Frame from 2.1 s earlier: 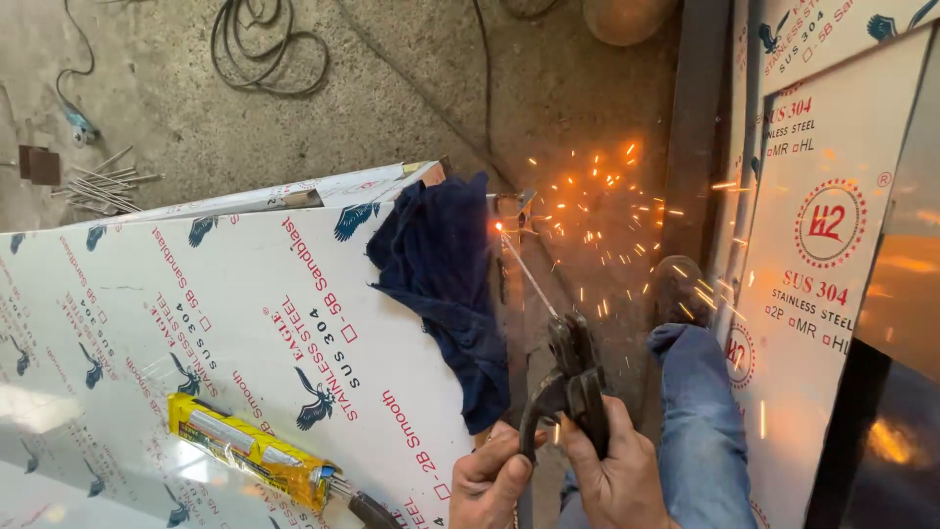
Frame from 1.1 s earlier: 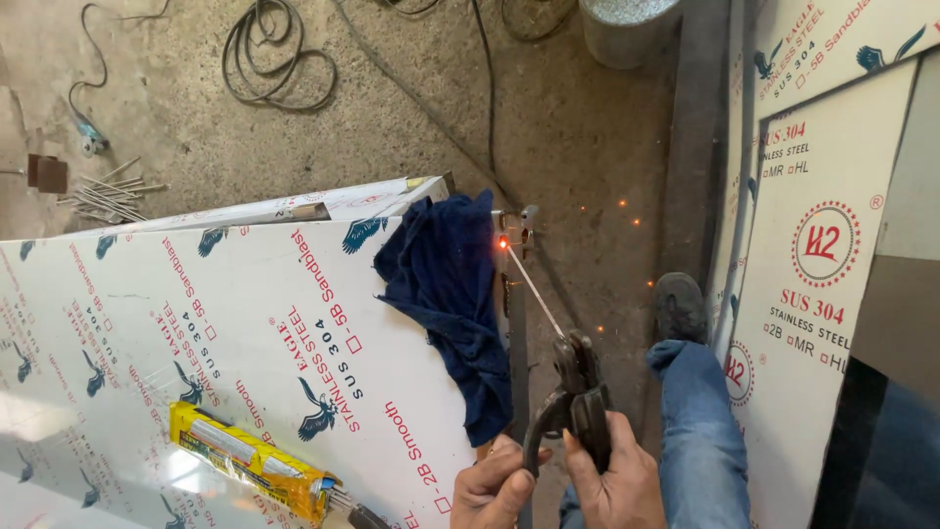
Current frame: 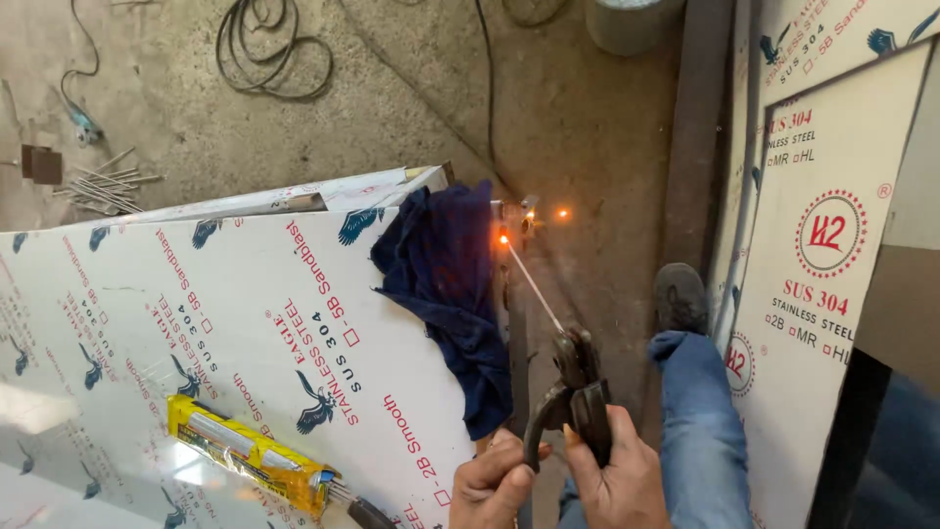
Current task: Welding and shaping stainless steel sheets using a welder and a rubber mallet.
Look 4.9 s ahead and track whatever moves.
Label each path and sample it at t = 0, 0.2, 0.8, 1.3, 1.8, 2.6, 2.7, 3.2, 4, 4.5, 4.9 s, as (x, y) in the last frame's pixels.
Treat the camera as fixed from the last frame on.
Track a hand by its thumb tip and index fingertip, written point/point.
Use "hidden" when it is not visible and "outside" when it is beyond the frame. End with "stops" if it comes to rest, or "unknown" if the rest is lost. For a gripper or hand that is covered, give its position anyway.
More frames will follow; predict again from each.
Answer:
right hand: (569, 426)/(582, 410) (570, 429)/(583, 417) (572, 435)/(586, 417) (574, 443)/(581, 423) (575, 435)/(590, 404) (575, 442)/(586, 414) (574, 431)/(585, 417) (580, 446)/(591, 417) (576, 445)/(586, 424) (566, 439)/(579, 422) (569, 435)/(582, 421)

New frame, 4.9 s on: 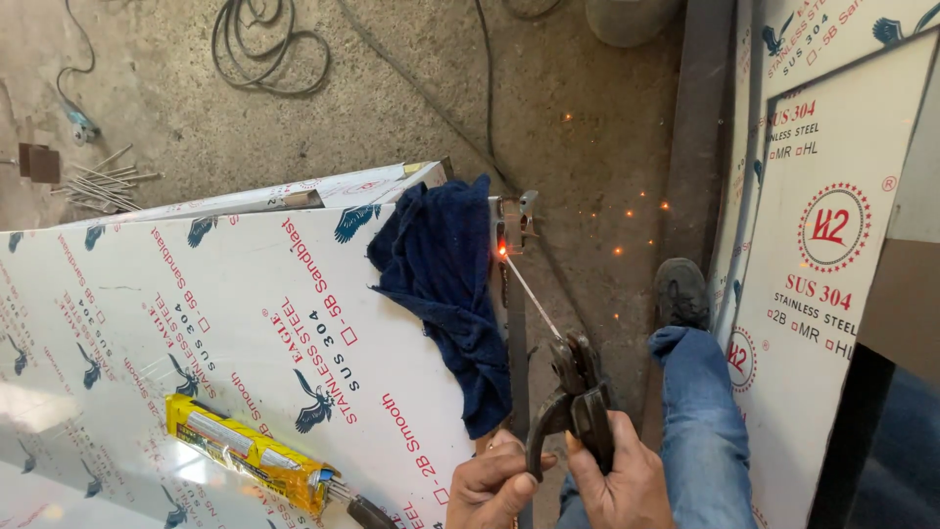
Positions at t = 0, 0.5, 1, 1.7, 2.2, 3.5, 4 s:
left hand: (529, 473)/(544, 461) (532, 482)/(548, 459) (528, 481)/(545, 463) (527, 487)/(543, 467) (529, 484)/(546, 466) (529, 491)/(547, 471) (532, 492)/(548, 476)

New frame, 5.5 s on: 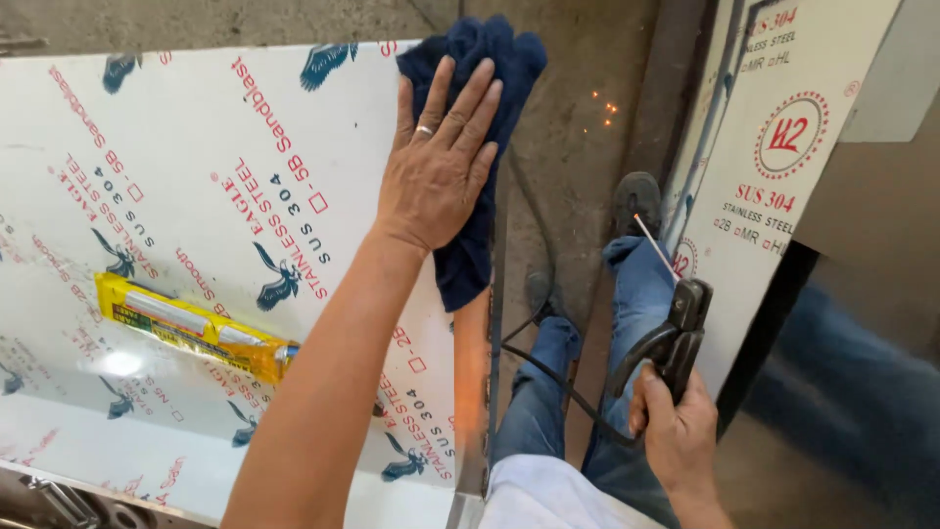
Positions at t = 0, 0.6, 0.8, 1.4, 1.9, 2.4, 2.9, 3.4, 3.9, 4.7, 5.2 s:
black electrode holder with welding rod: (676, 341) (686, 392) (669, 400) (632, 405) (618, 425) (615, 412) (610, 406) (619, 407) (625, 400) (618, 406) (600, 413)
dark blue cloth: (473, 125) (434, 142) (437, 137) (439, 166) (435, 171) (438, 157) (449, 154) (442, 152) (440, 175) (452, 174) (456, 149)
left hand: (493, 146)/(496, 81) (435, 223)/(395, 172) (447, 240)/(403, 183) (417, 227)/(431, 177) (431, 192)/(431, 153) (462, 223)/(457, 171) (475, 224)/(469, 171) (475, 224)/(468, 170) (459, 238)/(417, 185) (465, 242)/(442, 194) (465, 241)/(459, 197)
right hand: (650, 372)/(646, 376) (657, 410)/(650, 412) (638, 414)/(634, 415) (611, 418)/(608, 424) (595, 435)/(587, 441) (590, 422)/(586, 424) (584, 420)/(579, 420) (590, 421)/(587, 419) (598, 414)/(595, 415) (590, 424)/(587, 419) (574, 441)/(575, 432)

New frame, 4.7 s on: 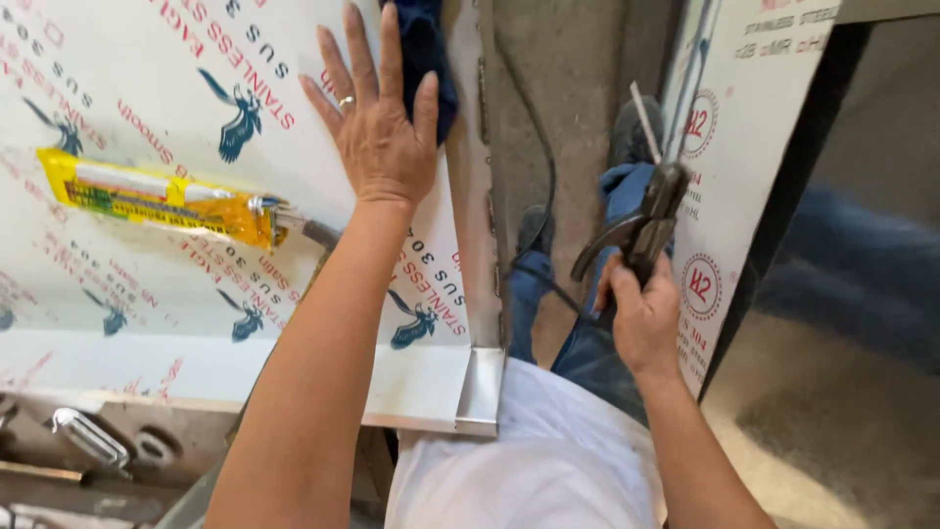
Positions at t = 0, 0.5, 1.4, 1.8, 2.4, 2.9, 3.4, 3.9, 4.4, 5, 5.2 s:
black electrode holder with welding rod: (646, 235) (626, 241) (583, 183) (571, 163) (565, 157) (568, 148) (559, 147) (548, 173) stops
dark blue cloth: (419, 47) (417, 17) outside stops
left hand: (432, 76)/(387, 13) (431, 77)/(410, 16) (473, 129)/(433, 78) (505, 189)/(440, 87) (501, 171)/(453, 80) (507, 180)/(464, 87) (509, 161)/(469, 77) (509, 169)/(463, 93) stops
right hand: (617, 263)/(614, 260) (601, 278)/(601, 271) (565, 225)/(566, 217) (555, 202)/(561, 193) (549, 197)/(553, 193) (553, 182)/(565, 173) (544, 176)/(566, 173) (538, 201)/(557, 196) stops

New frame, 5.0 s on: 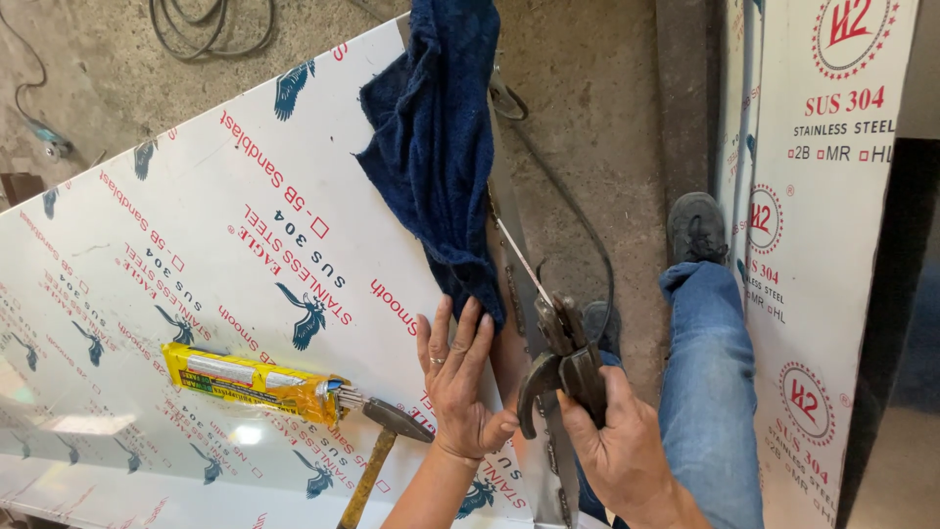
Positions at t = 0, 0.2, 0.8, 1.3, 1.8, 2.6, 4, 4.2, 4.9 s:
left hand: (517, 414)/(486, 315) (518, 413)/(487, 314) (516, 410)/(487, 314) (518, 404)/(486, 317) (521, 412)/(486, 312) (523, 414)/(485, 313) (520, 417)/(482, 331) (525, 412)/(482, 311) (525, 418)/(487, 336)

